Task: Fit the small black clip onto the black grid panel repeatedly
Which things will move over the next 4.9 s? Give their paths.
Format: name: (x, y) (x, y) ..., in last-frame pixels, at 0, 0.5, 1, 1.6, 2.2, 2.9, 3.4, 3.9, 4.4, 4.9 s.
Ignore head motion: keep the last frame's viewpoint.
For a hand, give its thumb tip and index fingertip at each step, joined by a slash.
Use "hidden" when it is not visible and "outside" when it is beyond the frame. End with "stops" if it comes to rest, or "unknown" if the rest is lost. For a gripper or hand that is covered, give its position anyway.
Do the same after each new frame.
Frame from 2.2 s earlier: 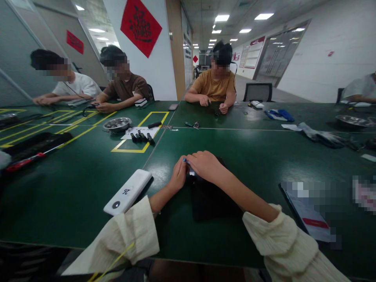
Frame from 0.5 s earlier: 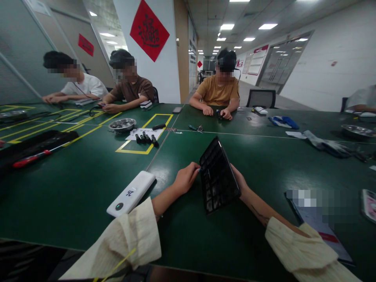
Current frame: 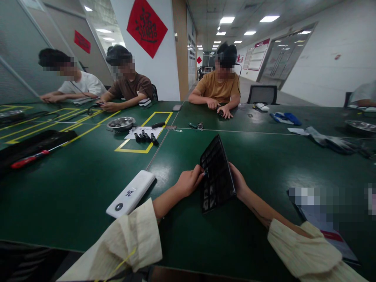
black grid panel: (217, 174) (210, 175) stops
left hand: (204, 175)/(203, 175) (202, 174)/(201, 176) (202, 171)/(199, 179) (201, 173)/(198, 182) (201, 170)/(200, 178) stops

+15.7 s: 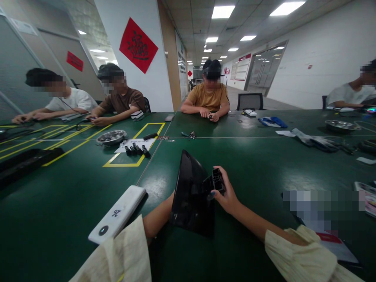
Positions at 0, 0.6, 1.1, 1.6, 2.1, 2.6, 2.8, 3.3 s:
black grid panel: (193, 193) (190, 196) (195, 205) (199, 202) (201, 207) (199, 209) (199, 208) (216, 187)
small black clip: (216, 182) (212, 181) (214, 186) (217, 183) (210, 188) (205, 194) (205, 194) (219, 173)
right hand: (211, 191)/(215, 169) (207, 189)/(213, 166) (207, 194)/(212, 170) (211, 191)/(214, 171) (200, 196)/(203, 175) (178, 264)/(174, 229) (175, 259)/(167, 231) (194, 208)/(192, 200)

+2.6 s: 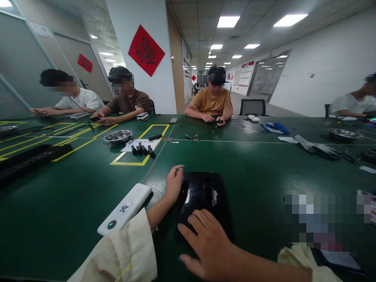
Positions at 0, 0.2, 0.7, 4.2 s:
black grid panel: (204, 207) (204, 207) (221, 187) hidden
small black clip: (210, 193) (210, 193) (224, 174) hidden
right hand: (185, 257)/(181, 224) (182, 253)/(173, 227) (199, 206)/(197, 199) unknown

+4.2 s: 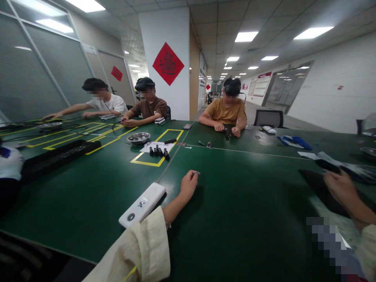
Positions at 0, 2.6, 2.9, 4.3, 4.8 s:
black grid panel: hidden (308, 168) (264, 179) (234, 204) (234, 204)
left hand: (197, 174)/(199, 175) (210, 196)/(215, 195) (206, 191)/(214, 193) (207, 195)/(211, 199) (206, 200)/(210, 204)

